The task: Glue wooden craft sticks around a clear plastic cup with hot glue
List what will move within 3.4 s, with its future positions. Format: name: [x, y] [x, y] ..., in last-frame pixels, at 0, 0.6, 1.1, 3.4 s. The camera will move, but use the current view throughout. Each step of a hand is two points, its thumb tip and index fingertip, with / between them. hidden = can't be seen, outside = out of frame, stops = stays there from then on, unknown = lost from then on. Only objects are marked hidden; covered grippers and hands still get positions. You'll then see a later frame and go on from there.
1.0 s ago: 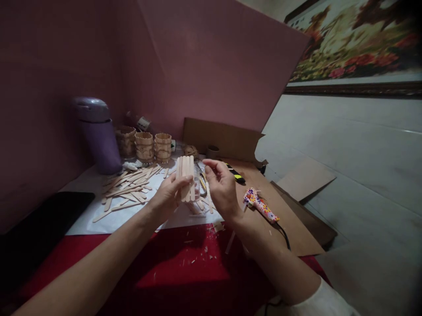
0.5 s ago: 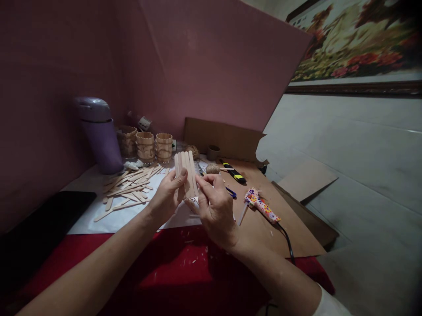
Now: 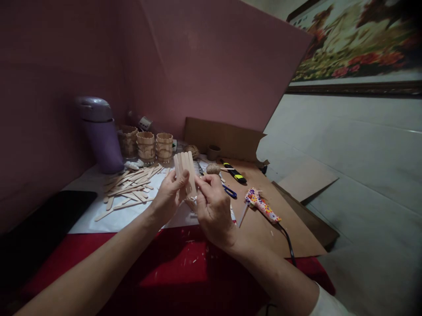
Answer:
clear plastic cup with craft sticks glued on: [186, 175] [185, 174] [183, 174] [173, 176]
left hand: [194, 171]/[191, 168] [189, 168]/[192, 170] [195, 173]/[191, 172] [186, 182]/[170, 162]
right hand: [201, 190]/[191, 175] [205, 185]/[194, 173] [199, 197]/[191, 188] [207, 197]/[202, 197]

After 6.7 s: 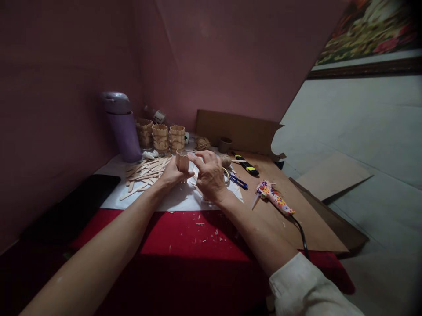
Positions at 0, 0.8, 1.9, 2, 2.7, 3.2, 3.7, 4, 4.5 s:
clear plastic cup with craft sticks glued on: [183, 166] [185, 162] [193, 167] [192, 167] [195, 161] [199, 165] stops
left hand: [196, 174]/[189, 162] [195, 157]/[196, 161] [208, 166]/[204, 159] [208, 166]/[203, 158] [202, 157]/[203, 158] [192, 156]/[191, 156] [179, 152]/[178, 156] [188, 156]/[189, 159] [183, 157]/[185, 158]
right hand: [199, 169]/[187, 155] [189, 183]/[194, 152] [207, 168]/[197, 151] [204, 171]/[196, 152] [192, 169]/[199, 155] [197, 168]/[196, 161] [194, 172]/[194, 164] stops

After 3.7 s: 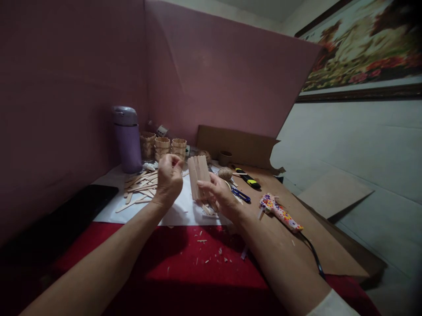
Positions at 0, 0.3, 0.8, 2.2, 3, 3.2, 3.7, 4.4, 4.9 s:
left hand: [182, 161]/[181, 165] [191, 166]/[191, 169] [186, 167]/[188, 168] [184, 162]/[186, 165] [192, 169]/[194, 172] [192, 169]/[193, 172] [193, 167]/[193, 170] [191, 167]/[192, 170] [193, 170]/[193, 173]

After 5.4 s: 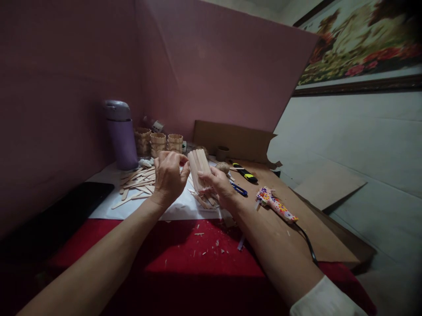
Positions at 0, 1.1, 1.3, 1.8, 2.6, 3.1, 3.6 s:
clear plastic cup with craft sticks glued on: [200, 170] [199, 171] [199, 171] [199, 172] [215, 160] [226, 154] [221, 151]
left hand: [186, 163]/[187, 165] [188, 164]/[189, 167] [188, 165]/[189, 169] [189, 167]/[190, 169] [177, 155]/[172, 160] [178, 161]/[177, 165] [191, 167]/[186, 161]
right hand: [198, 172]/[197, 168] [196, 173]/[197, 168] [196, 174]/[197, 168] [196, 174]/[196, 168] [218, 159]/[210, 159] [232, 153]/[223, 151] [218, 154]/[222, 148]

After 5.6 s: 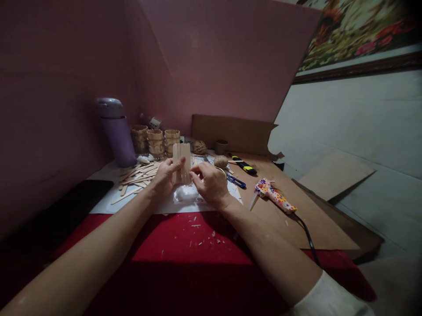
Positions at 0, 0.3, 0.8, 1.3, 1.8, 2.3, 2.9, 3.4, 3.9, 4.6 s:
clear plastic cup with craft sticks glued on: [183, 164] [185, 164] [171, 155] [181, 169] [180, 169] [181, 170] [178, 169] [179, 166] [180, 168] [180, 170]
left hand: [188, 157]/[186, 161] [191, 158]/[184, 160] [180, 153]/[168, 148] [192, 170]/[175, 156] [193, 171]/[178, 157] [192, 174]/[179, 159] [192, 172]/[179, 160] [194, 171]/[184, 162] unknown
right hand: [192, 172]/[191, 174] [197, 170]/[195, 171] [233, 148]/[230, 153] [223, 152]/[223, 155] [220, 153]/[220, 158] [219, 153]/[218, 158] [216, 154]/[215, 159] [205, 161]/[199, 153] [196, 170]/[187, 154] [196, 168]/[182, 154]

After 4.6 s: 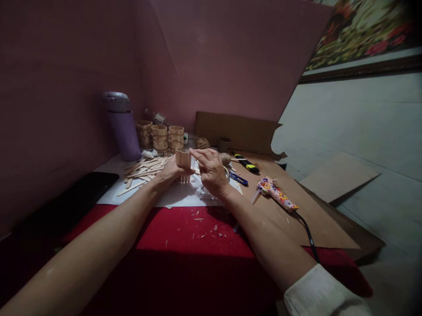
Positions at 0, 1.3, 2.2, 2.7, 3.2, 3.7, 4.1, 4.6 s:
clear plastic cup with craft sticks glued on: [184, 165] [190, 162] [167, 151] [172, 153] [182, 155] [186, 157] [186, 159] [191, 161]
floral-patterned hot glue gun: [276, 194] [276, 194] [276, 194] [276, 194] [271, 188] [273, 192] [294, 174] [302, 165]
left hand: [195, 171]/[190, 162] [199, 158]/[202, 161] [181, 148]/[176, 150] [180, 145]/[180, 150] [187, 148]/[191, 153] [195, 157]/[194, 157] [195, 153]/[193, 157] [198, 155]/[197, 160]
right hand: [200, 164]/[186, 149] [185, 184]/[191, 143] [196, 171]/[191, 164] [201, 162]/[199, 158] [263, 182]/[267, 183] [273, 190]/[269, 187] [291, 178]/[290, 182] [291, 165]/[286, 177]

